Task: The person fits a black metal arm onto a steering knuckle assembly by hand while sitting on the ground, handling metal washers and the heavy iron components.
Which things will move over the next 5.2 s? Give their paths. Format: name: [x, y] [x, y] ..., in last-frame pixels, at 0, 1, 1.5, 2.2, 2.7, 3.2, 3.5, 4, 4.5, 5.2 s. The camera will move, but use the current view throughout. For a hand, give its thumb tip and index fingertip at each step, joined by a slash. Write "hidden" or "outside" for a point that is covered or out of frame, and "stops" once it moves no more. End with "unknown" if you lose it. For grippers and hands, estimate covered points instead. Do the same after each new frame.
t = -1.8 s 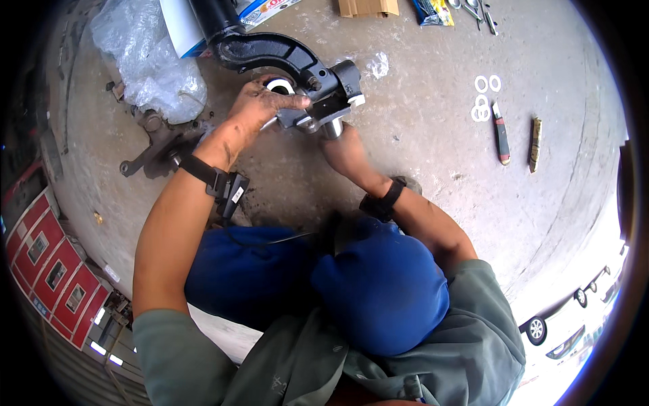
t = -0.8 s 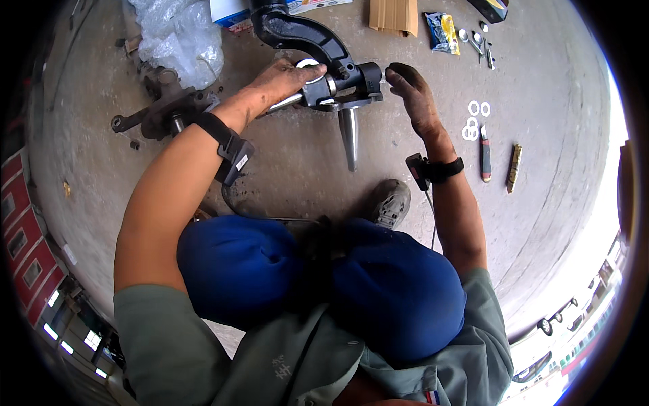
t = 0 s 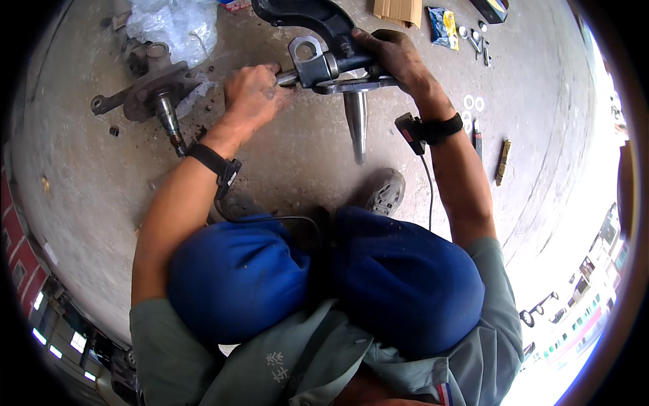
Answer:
black steering knuckle with shiny spindle: [352, 81] [331, 80] [328, 80] [288, 87] [329, 73] [321, 74] [325, 72] [334, 77] [330, 87] [309, 100]
black curved metal axle arm: [312, 12] [269, 0] [246, 6] [220, 15] [244, 4] [245, 9] [253, 9] [251, 10] [262, 1] outside
left hand: [288, 88]/[276, 83] [311, 84]/[310, 76] [330, 78]/[336, 68] [314, 59]/[323, 47] [350, 74]/[351, 58] [333, 68]/[342, 56] [340, 73]/[346, 50] [352, 73]/[354, 56] [338, 67]/[345, 55] [323, 75]/[330, 56]
right hand: [352, 36]/[363, 50] [300, 17]/[324, 13] [271, 24]/[296, 0] [229, 74]/[229, 34] [259, 59]/[283, 10] [265, 64]/[293, 9] [279, 59]/[288, 1] [283, 60]/[275, 14] [276, 69]/[280, 19] [278, 72]/[284, 20]

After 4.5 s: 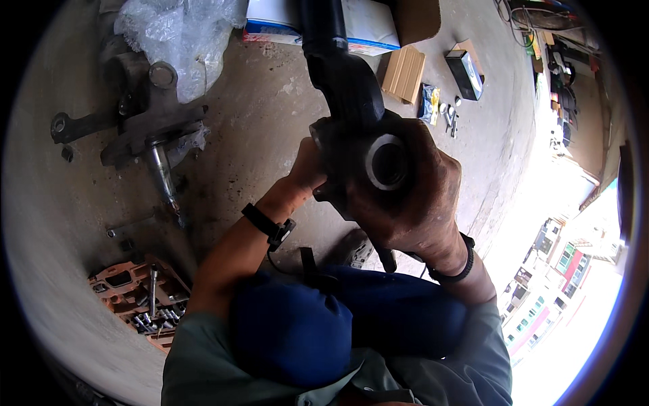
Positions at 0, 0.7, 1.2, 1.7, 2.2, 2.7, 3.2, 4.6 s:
black steering knuckle with shiny spindle: [365, 183] [358, 202] [370, 200] [385, 192] [398, 183] [396, 188] [388, 177] [393, 172]
black curved metal axle arm: [350, 86] [353, 84] [367, 72] stops
left hand: [353, 146]/[356, 131] [345, 158]/[346, 132] [287, 141]/[334, 145] [335, 122]/[354, 123] [353, 135]/[346, 124] [360, 145]/[353, 106] [363, 150]/[345, 122] [377, 144]/[360, 112]
right hand: [354, 181]/[378, 132] [363, 189]/[379, 133] [377, 245]/[419, 132] [367, 240]/[378, 215] [387, 217]/[391, 200] [361, 234]/[373, 224] [384, 221]/[386, 204] [373, 222]/[377, 215]

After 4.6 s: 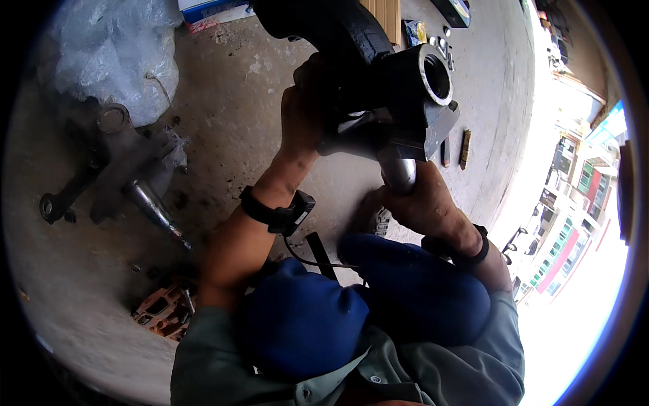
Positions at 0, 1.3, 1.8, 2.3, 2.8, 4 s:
black steering knuckle with shiny spindle: [396, 130] [401, 125] [388, 114] [383, 107] [386, 103] [339, 106]
left hand: [370, 102]/[341, 71] [352, 88]/[328, 66] [344, 69]/[344, 48] [288, 53]/[327, 73] [282, 65]/[315, 81] [283, 152]/[269, 131]
right hand: [385, 189]/[388, 179] [406, 158]/[401, 150] [356, 203]/[373, 198] [366, 198]/[369, 180] [419, 143]/[411, 107] [346, 107]/[323, 67]

